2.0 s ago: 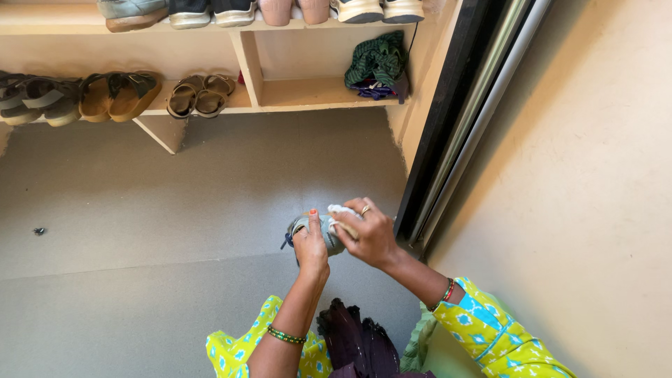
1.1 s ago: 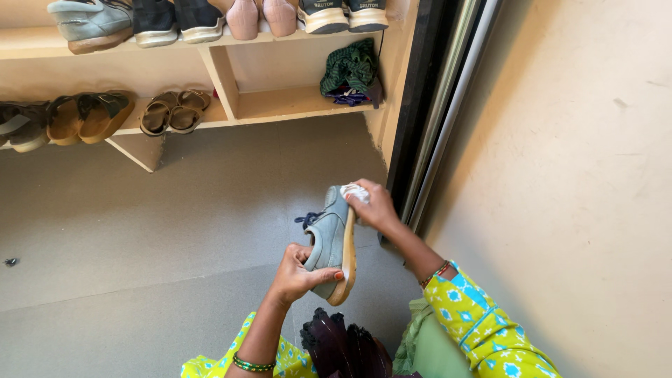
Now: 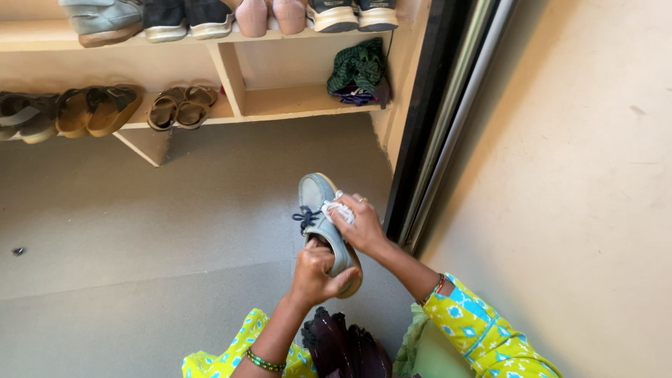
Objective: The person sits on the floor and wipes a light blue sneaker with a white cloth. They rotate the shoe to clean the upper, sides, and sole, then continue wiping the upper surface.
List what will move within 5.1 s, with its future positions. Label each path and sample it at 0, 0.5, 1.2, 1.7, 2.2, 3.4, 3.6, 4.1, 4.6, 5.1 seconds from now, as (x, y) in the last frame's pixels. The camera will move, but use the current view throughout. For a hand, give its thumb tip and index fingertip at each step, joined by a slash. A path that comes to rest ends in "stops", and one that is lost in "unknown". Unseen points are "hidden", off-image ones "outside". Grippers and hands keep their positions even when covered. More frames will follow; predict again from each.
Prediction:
light blue sneaker: (323, 226) (309, 211) (332, 224) (314, 210) (323, 206) (348, 231) (343, 229) (335, 223) stops
white cloth: (338, 210) (351, 215) (362, 198) (356, 202) (313, 236) (395, 161) (372, 170) (384, 178) (352, 190) (373, 169)
left hand: (352, 270)/(332, 276) (340, 259)/(325, 260) (293, 222)/(294, 235) (303, 219)/(317, 214) (305, 225)/(306, 212) (319, 240)/(331, 249) (316, 238)/(329, 246) (306, 231)/(323, 244) (313, 233)/(324, 238) (305, 235)/(320, 249)
right hand: (333, 214)/(336, 209) (341, 208)/(344, 208) (352, 213)/(357, 194) (339, 219)/(347, 199) (317, 249)/(311, 235) (392, 163)/(395, 149) (363, 186)/(366, 165) (384, 183)/(380, 173) (355, 212)/(346, 190) (379, 188)/(372, 164)

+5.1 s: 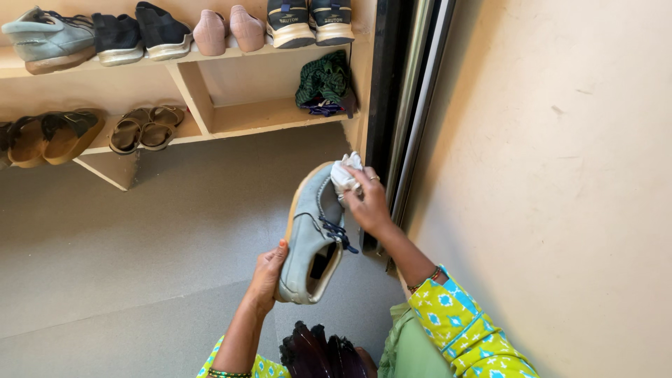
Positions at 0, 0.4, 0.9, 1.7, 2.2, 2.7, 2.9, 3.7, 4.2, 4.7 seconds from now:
light blue sneaker: (313, 233) (308, 233) (306, 226) (267, 227) (275, 231) (290, 219) (291, 216) (325, 245) (292, 209) (325, 231)
white cloth: (345, 173) (339, 206) (338, 179) (284, 244) (302, 227) (317, 207) (302, 214) (343, 179) (294, 236) (361, 176)
left hand: (281, 243)/(299, 256) (278, 241)/(299, 253) (276, 235)/(317, 237) (252, 240)/(280, 223) (255, 239)/(277, 233) (283, 227)/(275, 225) (287, 230)/(281, 225) (321, 242)/(306, 231) (275, 223)/(276, 224) (309, 237)/(305, 230)
right hand: (352, 191)/(345, 168) (353, 209)/(337, 207) (345, 196)/(330, 177) (304, 251)/(278, 243) (305, 257)/(290, 224) (314, 224)/(308, 195) (297, 246)/(291, 216) (341, 203)/(340, 164) (301, 266)/(286, 242) (359, 180)/(358, 162)

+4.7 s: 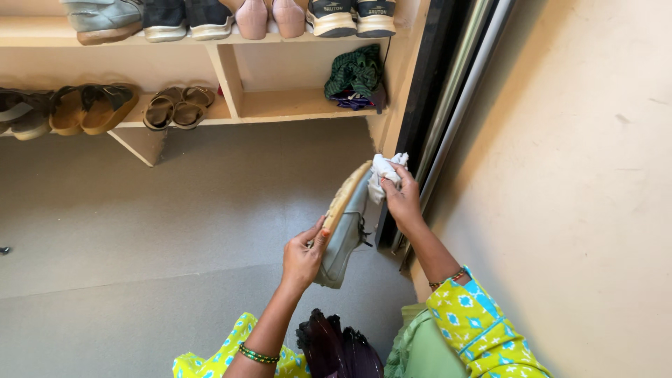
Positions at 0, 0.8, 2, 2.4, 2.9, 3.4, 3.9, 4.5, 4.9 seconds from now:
light blue sneaker: (344, 226) (306, 197) (310, 185) (303, 196) (306, 217) (308, 233) (332, 216) (337, 203) (312, 187)
white cloth: (385, 173) (314, 236) (332, 205) (332, 207) (347, 197) (371, 169) (348, 189) (360, 163) (321, 221)
left hand: (329, 230)/(324, 222) (285, 203)/(297, 217) (289, 196)/(313, 193) (279, 209)/(310, 197) (274, 224)/(314, 230) (280, 236)/(295, 252) (315, 216)/(323, 224) (338, 225)/(316, 199) (305, 204)/(293, 196)
right hand: (383, 177)/(383, 159) (321, 261)/(306, 247) (333, 226)/(321, 213) (322, 229)/(321, 211) (331, 215)/(336, 201) (362, 178)/(368, 157) (357, 205)/(341, 198) (355, 168)/(359, 147) (329, 235)/(314, 224)

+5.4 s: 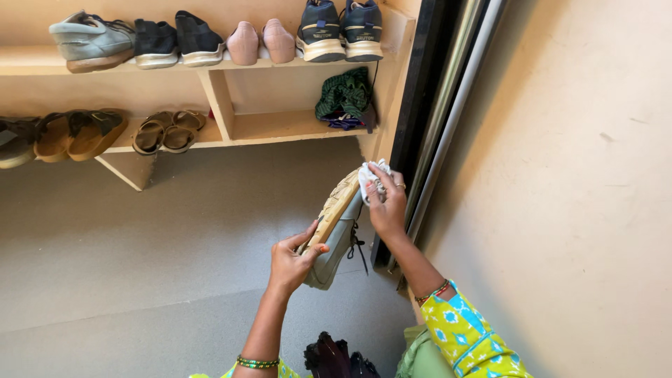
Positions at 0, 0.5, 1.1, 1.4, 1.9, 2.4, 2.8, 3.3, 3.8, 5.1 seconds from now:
light blue sneaker: (336, 228) (308, 206) (315, 198) (288, 210) (298, 208) (324, 209) (327, 215) (346, 224) (334, 221) (333, 219)
white cloth: (373, 178) (325, 240) (324, 211) (316, 229) (326, 218) (376, 178) (354, 184) (370, 174) (356, 207) (342, 196)
left hand: (330, 247)/(315, 222) (293, 213)/(295, 218) (308, 216)/(299, 211) (271, 218)/(285, 214) (278, 225)/(303, 212) (295, 220)/(322, 222) (303, 222)/(320, 234) (325, 227)/(336, 237) (318, 225)/(325, 230) (317, 221)/(322, 233)
right hand: (369, 183)/(369, 166) (329, 249)/(318, 237) (322, 229)/(315, 209) (319, 250)/(307, 234) (319, 234)/(316, 215) (372, 175)/(376, 160) (353, 196)/(345, 186) (373, 181)/(374, 158) (365, 221)/(351, 214) (336, 213)/(329, 201)

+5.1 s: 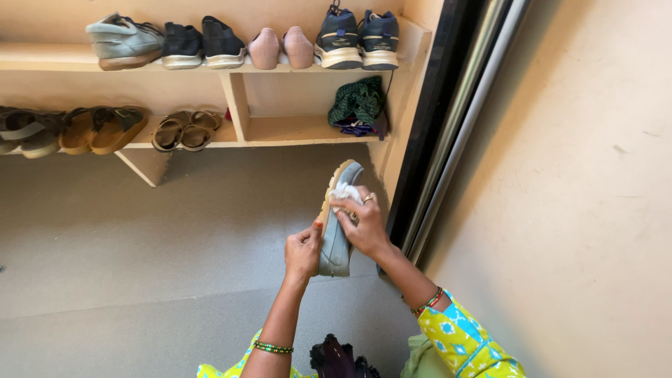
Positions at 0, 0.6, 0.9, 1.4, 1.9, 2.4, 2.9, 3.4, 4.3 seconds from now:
light blue sneaker: (336, 220) (327, 212) (317, 207) (303, 215) (306, 210) (305, 209) (326, 215) (335, 216) (325, 212)
white cloth: (346, 197) (358, 197) (322, 230) (347, 204) (323, 231) (352, 201) (363, 190) (377, 178) (356, 199)
left hand: (321, 222)/(325, 233) (307, 216)/(317, 230) (301, 217)/(313, 230) (284, 217)/(299, 225) (288, 221)/(305, 223) (281, 226)/(315, 218) (302, 227)/(334, 227) (312, 232)/(342, 234) (305, 229)/(334, 227)
right hand: (340, 214)/(333, 202) (359, 204)/(361, 173) (322, 246)/(309, 235) (356, 209)/(353, 175) (325, 248)/(311, 241) (343, 211)/(340, 196) (357, 197)/(351, 183) (371, 188)/(367, 169) (354, 212)/(349, 189)

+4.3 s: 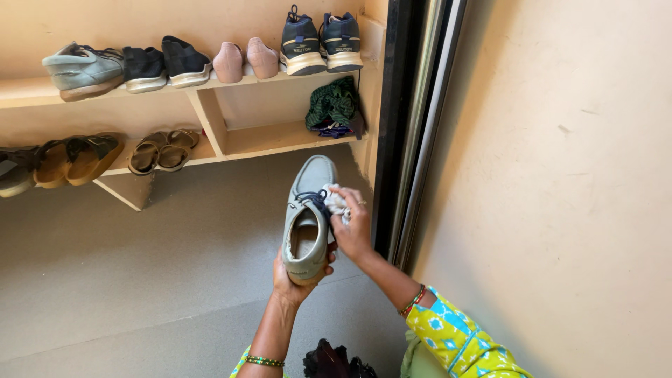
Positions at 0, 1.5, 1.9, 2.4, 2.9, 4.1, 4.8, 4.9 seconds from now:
light blue sneaker: (309, 218) (333, 231) (331, 231) (333, 231) (324, 230) (294, 224) (329, 232) (328, 232)
white cloth: (338, 203) (356, 184) (343, 206) (376, 178) (352, 201) (318, 223) (371, 180) (361, 184)
left hand: (290, 238)/(319, 233) (308, 240)/(321, 250) (304, 241)/(318, 248) (301, 243)/(316, 253) (299, 238)/(312, 248) (273, 240)/(297, 229) (308, 249)/(336, 248) (308, 250)/(335, 247)
right hand: (337, 215)/(330, 193) (354, 192)/(360, 167) (345, 217)/(335, 205) (375, 187)/(370, 169) (355, 205)/(343, 189) (319, 233)/(305, 222) (371, 186)/(369, 165) (361, 194)/(355, 176)

